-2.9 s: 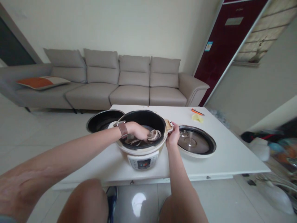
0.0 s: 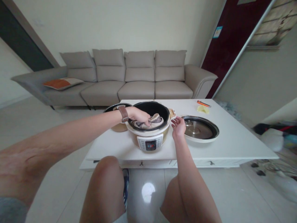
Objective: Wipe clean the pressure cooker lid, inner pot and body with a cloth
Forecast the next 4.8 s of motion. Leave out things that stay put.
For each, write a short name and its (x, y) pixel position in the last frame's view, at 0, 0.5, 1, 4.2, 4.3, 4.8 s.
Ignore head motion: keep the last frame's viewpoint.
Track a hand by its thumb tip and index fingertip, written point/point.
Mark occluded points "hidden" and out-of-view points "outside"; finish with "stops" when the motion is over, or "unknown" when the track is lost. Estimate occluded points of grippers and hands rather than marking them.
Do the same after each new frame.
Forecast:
cream patterned cloth: (152, 121) (159, 106) (155, 122) (141, 119) (145, 123) (141, 98)
left hand: (149, 130)/(152, 129) (153, 111)/(154, 112) (149, 125)/(152, 126) (136, 119)/(140, 123) (138, 125)/(141, 127) (139, 95)/(142, 92)

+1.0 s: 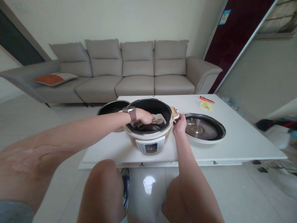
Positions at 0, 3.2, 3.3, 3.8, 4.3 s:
cream patterned cloth: (155, 121) (140, 118) (145, 123) (140, 94) (162, 112)
left hand: (149, 125)/(153, 126) (135, 119)/(139, 122) (137, 126)/(140, 127) (137, 91)/(140, 88) (164, 117)/(166, 115)

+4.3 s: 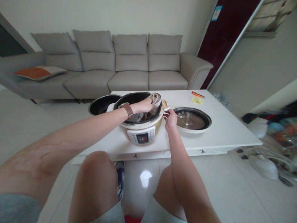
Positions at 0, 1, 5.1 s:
cream patterned cloth: (153, 105) hidden (101, 144)
black and copper inner pot: (103, 106) (103, 106) (133, 94)
right hand: (169, 111)/(167, 111) (168, 112)/(166, 112) (177, 123)/(174, 122)

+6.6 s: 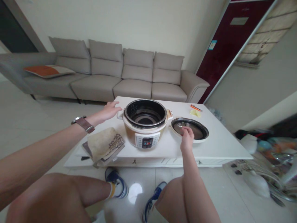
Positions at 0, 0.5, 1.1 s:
left hand: (121, 109)/(120, 104) (117, 114)/(118, 110) (116, 114)/(115, 110)
right hand: (183, 128)/(183, 128) (197, 138)/(198, 139) (196, 138)/(197, 136)

